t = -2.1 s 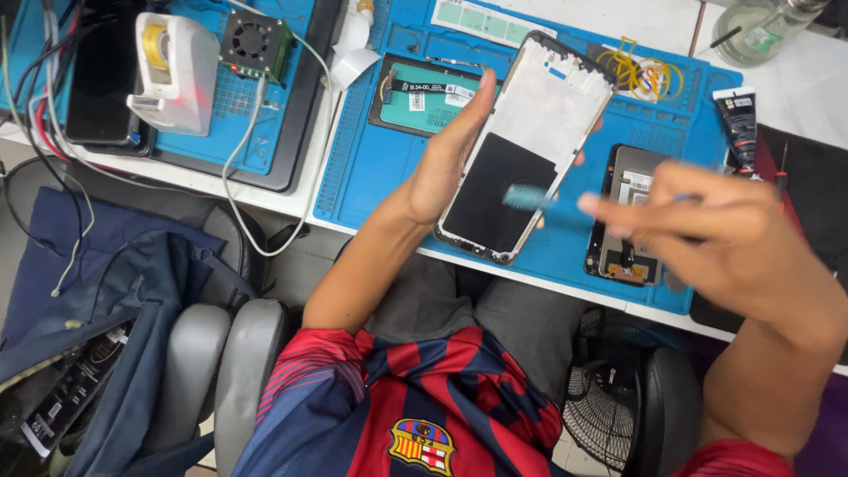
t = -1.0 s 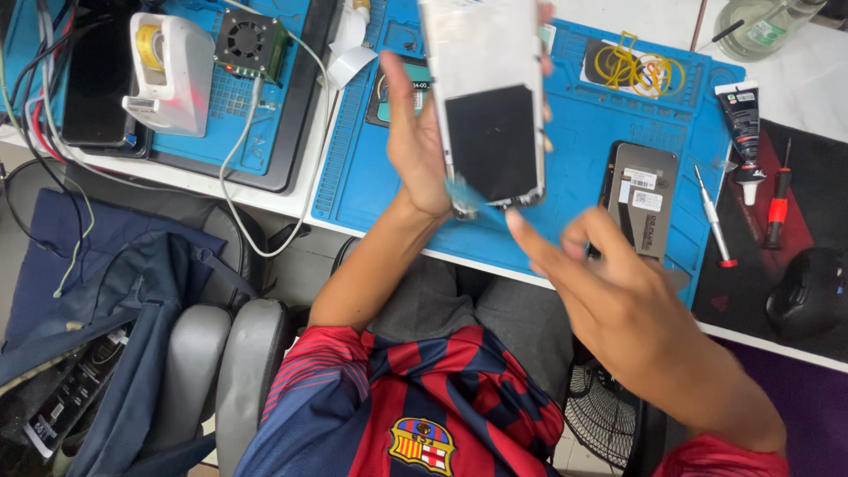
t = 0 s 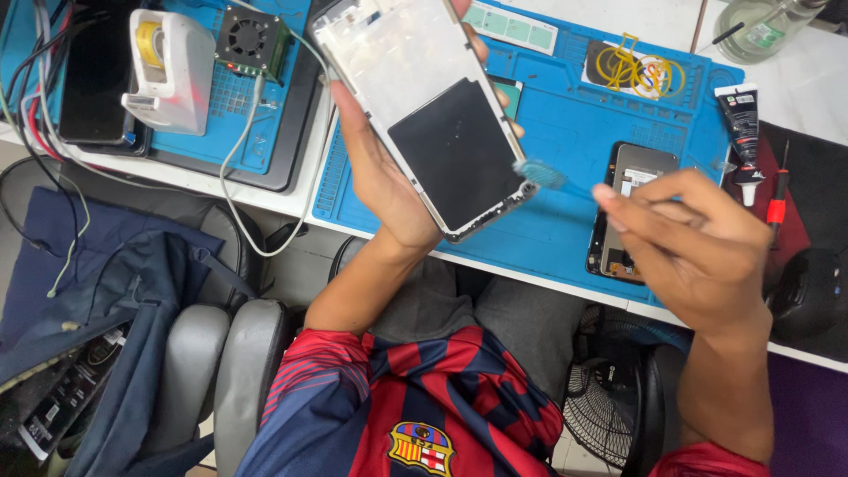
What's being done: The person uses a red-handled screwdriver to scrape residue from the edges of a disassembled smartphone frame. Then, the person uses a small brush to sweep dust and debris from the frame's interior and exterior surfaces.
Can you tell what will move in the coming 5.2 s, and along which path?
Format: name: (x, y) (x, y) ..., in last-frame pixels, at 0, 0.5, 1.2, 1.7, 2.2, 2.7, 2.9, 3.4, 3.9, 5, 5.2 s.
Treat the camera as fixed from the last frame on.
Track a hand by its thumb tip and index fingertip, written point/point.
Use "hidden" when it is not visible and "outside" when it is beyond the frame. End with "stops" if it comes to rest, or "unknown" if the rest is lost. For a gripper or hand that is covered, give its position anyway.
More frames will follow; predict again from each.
smartphone frame: (421, 106) (469, 127) (525, 194) (519, 209) (490, 205) (497, 215) (504, 234) (501, 227) (502, 223) (395, 222) (367, 231)
blue toothbrush: (616, 201) (622, 206) (713, 135) (667, 146) (661, 162) (648, 166) (628, 160) (622, 164) (578, 197) (464, 177) (395, 220)
left hand: (323, 84)/(445, 35) (379, 86)/(498, 50) (451, 126)/(574, 142) (464, 136)/(574, 153) (450, 139)/(540, 153) (469, 151)/(554, 174) (489, 162)/(564, 191) (465, 146)/(561, 185) (455, 138)/(549, 180) (301, 148)/(439, 161) (262, 167)/(391, 165)
right hand: (612, 227)/(608, 207) (617, 216)/(606, 193) (717, 153)/(703, 129) (672, 160)/(653, 136) (672, 172)/(651, 147) (663, 180)/(640, 156) (644, 178)/(620, 155) (627, 187)/(587, 157) (600, 217)/(565, 187) (494, 190)/(442, 175) (436, 222)/(373, 218)

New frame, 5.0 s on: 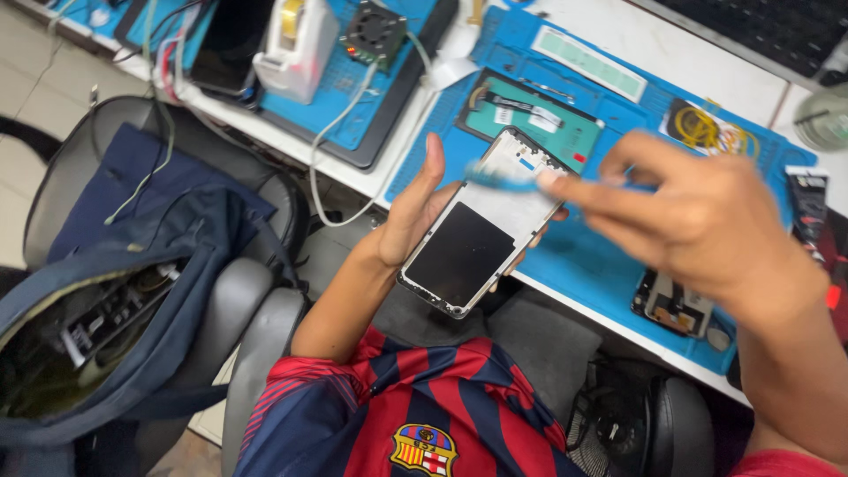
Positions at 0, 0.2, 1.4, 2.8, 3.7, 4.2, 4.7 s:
smartphone frame: (484, 221) (453, 225) (263, 276) (277, 289) (249, 283) (310, 272) (333, 276)
blue toothbrush: (567, 189) (493, 215) (324, 175) (298, 193) (345, 182) (350, 181) (374, 199)
left hand: (424, 136)/(534, 176) (382, 147)/(485, 172) (143, 257)/(294, 218) (166, 262)/(297, 222) (128, 265)/(266, 212) (218, 227)/(345, 210) (249, 216)/(375, 221)
right hand: (591, 207)/(550, 182) (529, 226)/(477, 208) (364, 178)/(295, 173) (338, 196)/(270, 193) (384, 194)/(328, 180) (390, 188)/(331, 179) (424, 199)/(353, 194)

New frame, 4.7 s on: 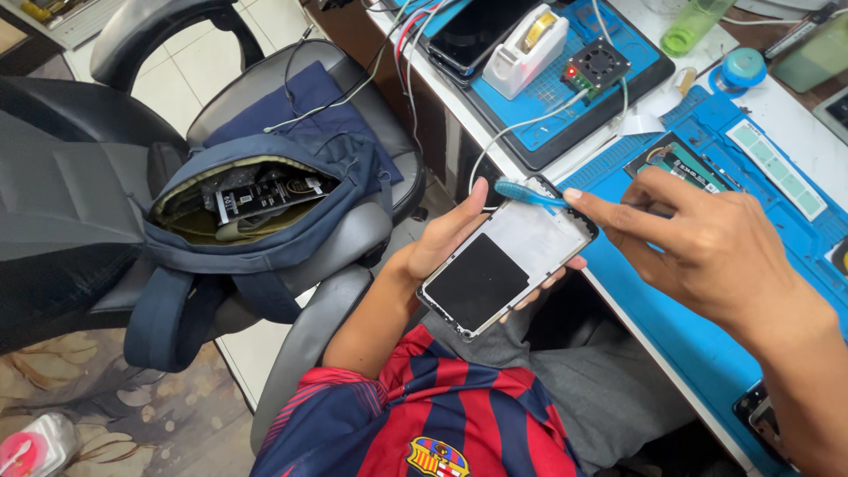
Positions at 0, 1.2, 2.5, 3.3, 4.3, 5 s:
smartphone frame: (507, 256) (484, 233) (526, 213) (574, 183) (525, 160) (511, 160)
blue toothbrush: (583, 208) (605, 190) (609, 238) (638, 183) (567, 187) (609, 142)
left hand: (474, 174)/(565, 228) (431, 166)/(535, 190) (472, 147)/(567, 163) (519, 115)/(612, 141) (445, 107)/(553, 103) (438, 108)/(555, 119)
right hand: (623, 229)/(575, 195) (626, 214)/(595, 180) (622, 270)/(592, 230) (640, 216)/(617, 176) (589, 224)/(548, 176) (620, 184)/(596, 149)

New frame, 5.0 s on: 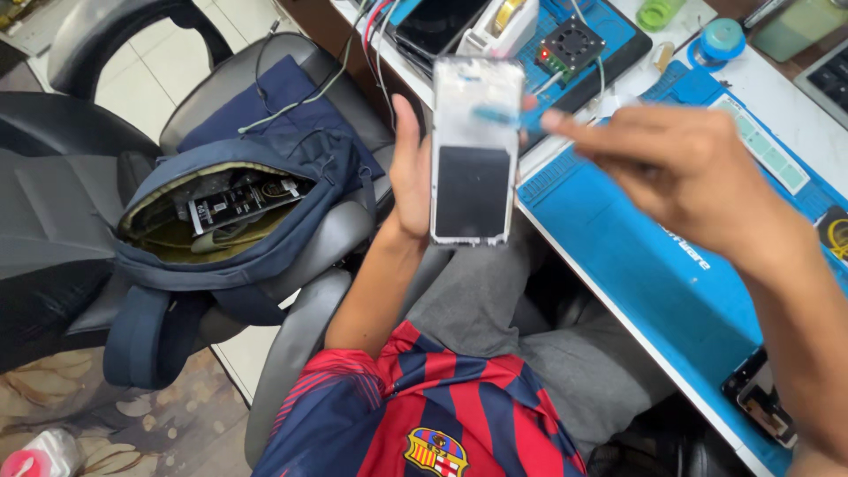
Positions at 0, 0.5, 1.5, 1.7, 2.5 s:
smartphone frame: (474, 150) (475, 161) (478, 173) (469, 156) (510, 159)
blue toothbrush: (567, 127) (552, 121) (568, 159) (549, 215) (607, 198)
left hand: (393, 100)/(517, 104) (391, 99)/(507, 103) (415, 103)/(513, 106) (407, 97)/(498, 84) (456, 87)/(554, 90)
right hand: (583, 169)/(553, 135) (574, 159)/(538, 119) (585, 194)/(549, 155) (581, 240)/(540, 207) (618, 231)/(588, 189)

